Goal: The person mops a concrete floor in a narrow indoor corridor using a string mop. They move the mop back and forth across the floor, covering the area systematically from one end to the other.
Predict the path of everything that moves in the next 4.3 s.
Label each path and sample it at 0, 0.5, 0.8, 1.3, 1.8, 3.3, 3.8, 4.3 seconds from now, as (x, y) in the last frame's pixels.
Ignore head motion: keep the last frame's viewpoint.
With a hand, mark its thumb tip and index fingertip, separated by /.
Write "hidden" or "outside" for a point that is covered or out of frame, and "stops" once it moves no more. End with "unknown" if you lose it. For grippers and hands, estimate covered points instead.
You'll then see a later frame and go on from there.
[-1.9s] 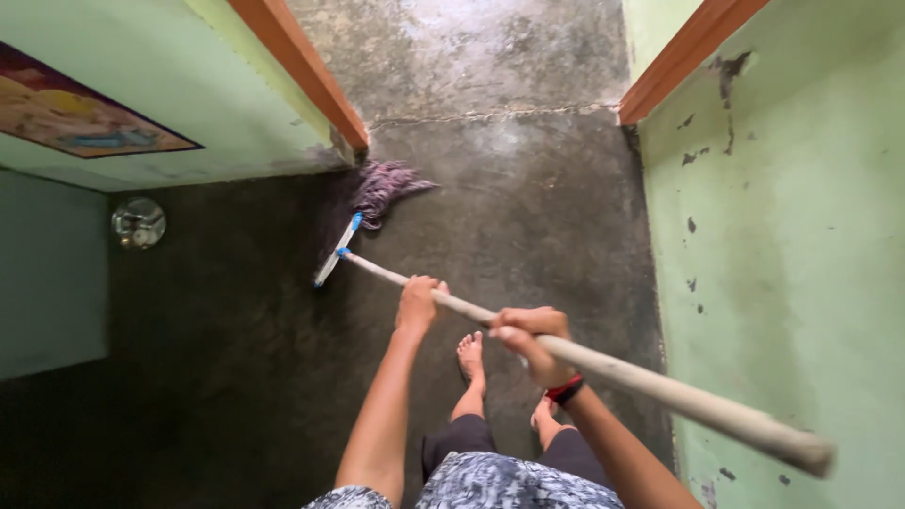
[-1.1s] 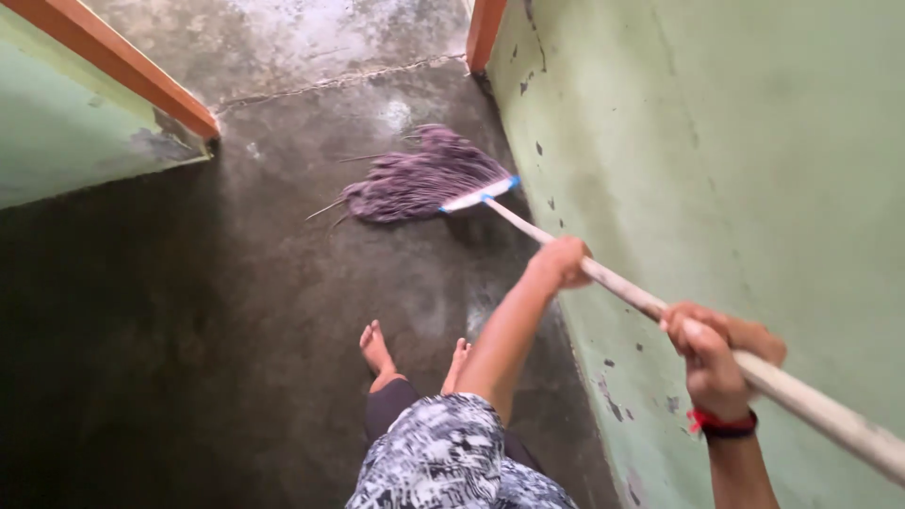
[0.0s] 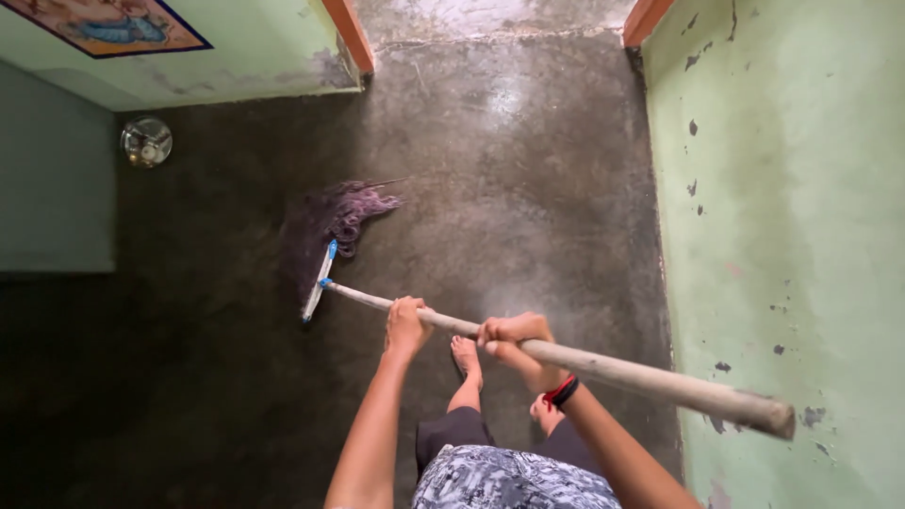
purple string mop with wooden handle: (373, 300) (636, 278) (772, 353) (564, 365) (371, 438) outside outside outside
left hand: (432, 306)/(426, 309) (667, 307)/(664, 306) (813, 405)/(811, 400) (638, 385)/(627, 376) (424, 416)/(420, 415) (529, 501)/(520, 492) outside outside
right hand: (494, 346)/(516, 352) (883, 418)/(854, 403) outside outside outside outside outside outside

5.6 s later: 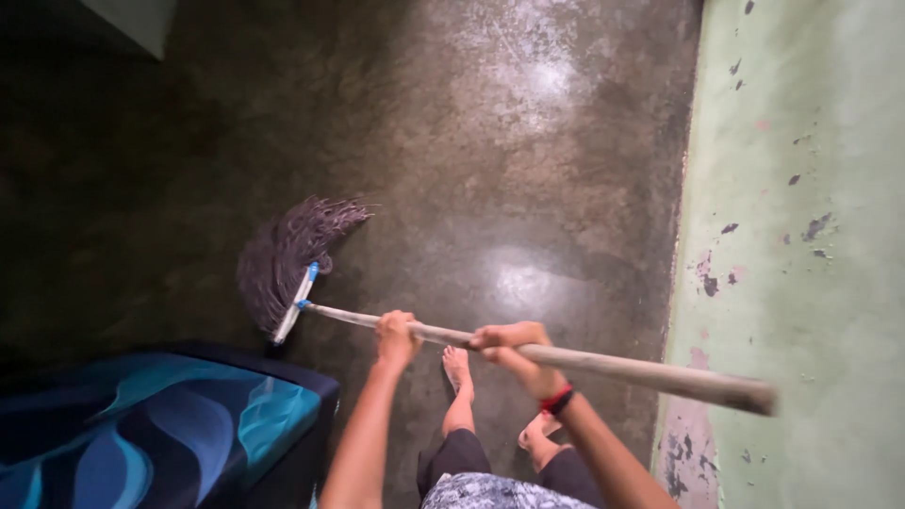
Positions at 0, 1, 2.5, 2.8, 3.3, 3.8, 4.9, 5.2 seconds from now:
purple string mop with wooden handle: (362, 320) (807, 315) (814, 124) (798, 304) (785, 436) (764, 362) (794, 63) (793, 180)
left hand: (418, 324)/(414, 325) (797, 387)/(795, 383) (759, 196)/(756, 187) (756, 350)/(759, 345) (741, 469)/(741, 467) (746, 431)/(744, 426) (707, 164)/(712, 151) (737, 246)/(748, 226)
right hand: (493, 354)/(480, 348) outside (896, 228)/(892, 250) outside outside outside (808, 109)/(788, 120) (829, 260)/(809, 272)

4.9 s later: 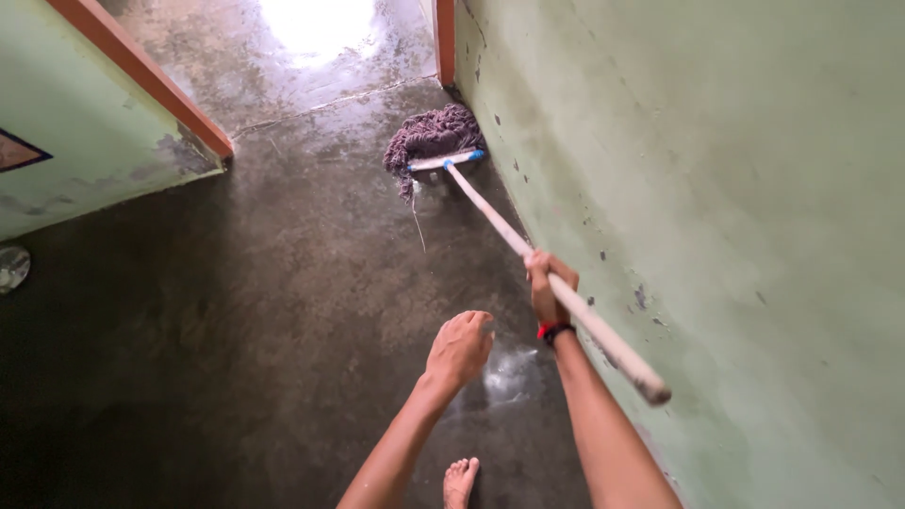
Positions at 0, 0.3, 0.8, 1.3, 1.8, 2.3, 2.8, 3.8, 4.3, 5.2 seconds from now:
purple string mop with wooden handle: (501, 225) (555, 337) outside outside (515, 338) (409, 133) (446, 233) (546, 445) (399, 220) (434, 342)
left hand: (489, 334)/(488, 317) (552, 415)/(551, 387) outside outside (574, 411)/(579, 405) (424, 256)/(422, 228) (456, 314)/(460, 282) outside (471, 272)/(465, 270) (445, 372)/(444, 331)
right hand: (535, 256)/(527, 269) (629, 397)/(623, 415) outside outside (603, 447)/(595, 466) (425, 166)/(423, 166) (477, 299)/(480, 305) outside (470, 277)/(465, 289) (493, 401)/(493, 411)

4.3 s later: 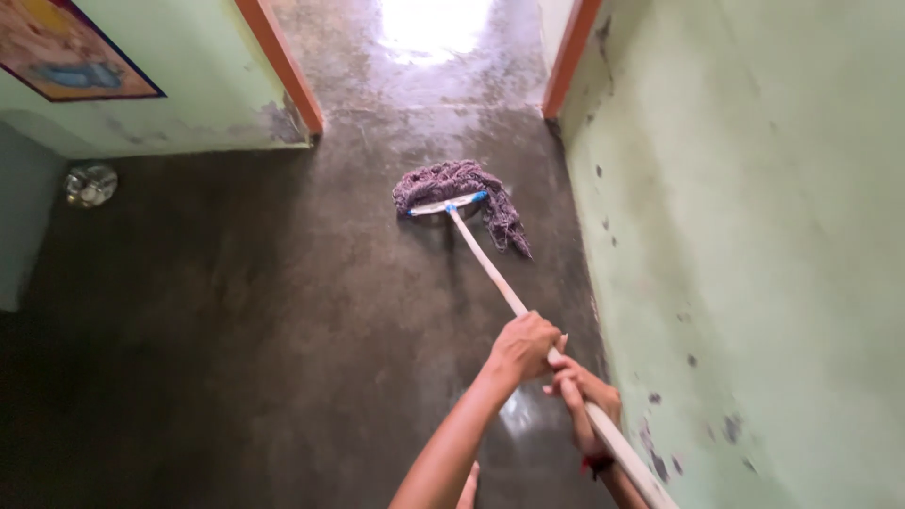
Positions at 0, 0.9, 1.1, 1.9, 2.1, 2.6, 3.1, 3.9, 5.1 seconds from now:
purple string mop with wooden handle: (498, 280) (517, 450) outside outside outside outside outside outside outside
left hand: (557, 357)/(551, 352) (501, 462)/(514, 418) outside outside outside outside outside outside outside
right hand: (570, 379)/(558, 388) outside outside outside outside outside outside outside unknown

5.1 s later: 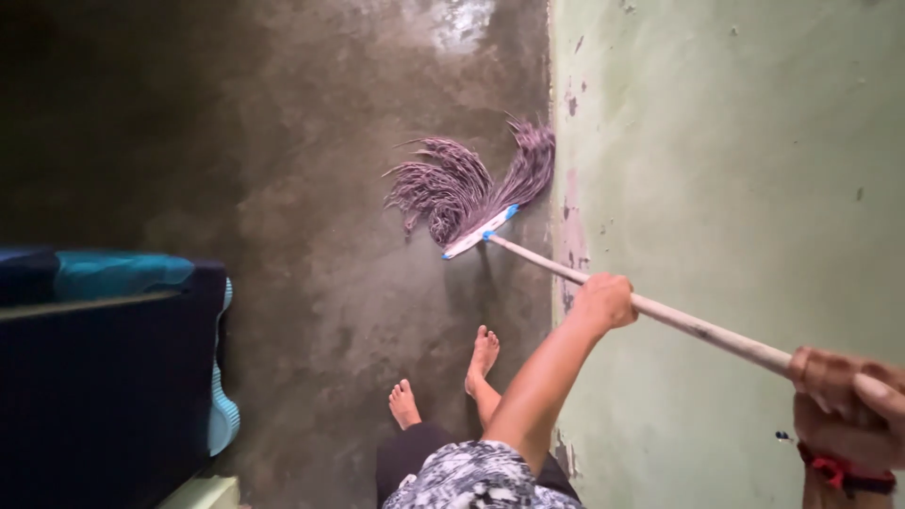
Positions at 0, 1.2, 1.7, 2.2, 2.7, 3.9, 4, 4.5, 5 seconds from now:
purple string mop with wooden handle: (559, 269) (442, 335) (540, 407) (292, 458) (354, 494) outside outside outside (466, 375)
left hand: (631, 314)/(627, 303) (501, 330)/(503, 326) (614, 434)/(612, 421) (374, 430)/(372, 421) (427, 444)/(424, 443) outside outside outside (520, 374)/(519, 368)
right hand: (878, 372)/(868, 403) (651, 459)/(662, 486) outside outside outside outside outside outside outside

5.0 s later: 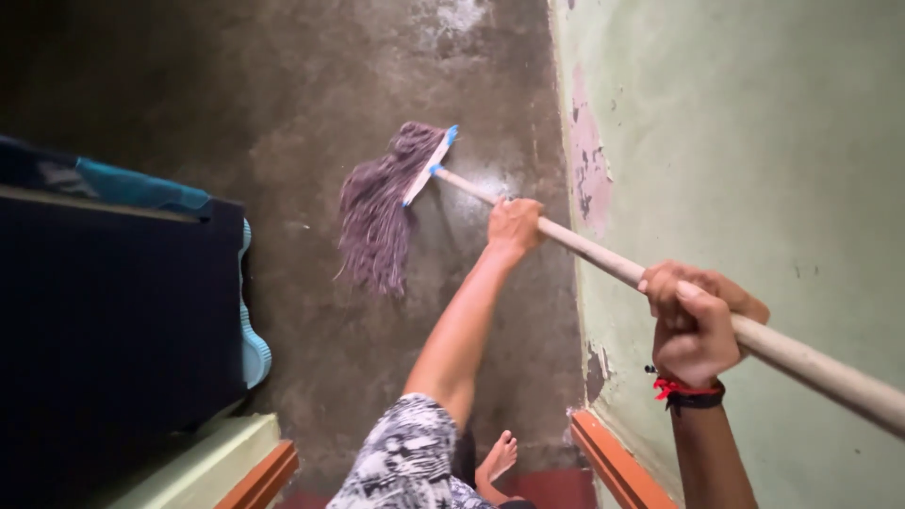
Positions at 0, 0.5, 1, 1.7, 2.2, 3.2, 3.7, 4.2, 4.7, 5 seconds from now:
purple string mop with wooden handle: (481, 194) (595, 419) (458, 482) (458, 506) outside outside outside outside outside outside
left hand: (540, 229)/(539, 224) (657, 440)/(656, 425) (532, 458)/(524, 448) (516, 454)/(514, 448) outside outside outside outside outside outside
right hand: (689, 292)/(687, 329) outside outside outside outside outside outside outside outside outside

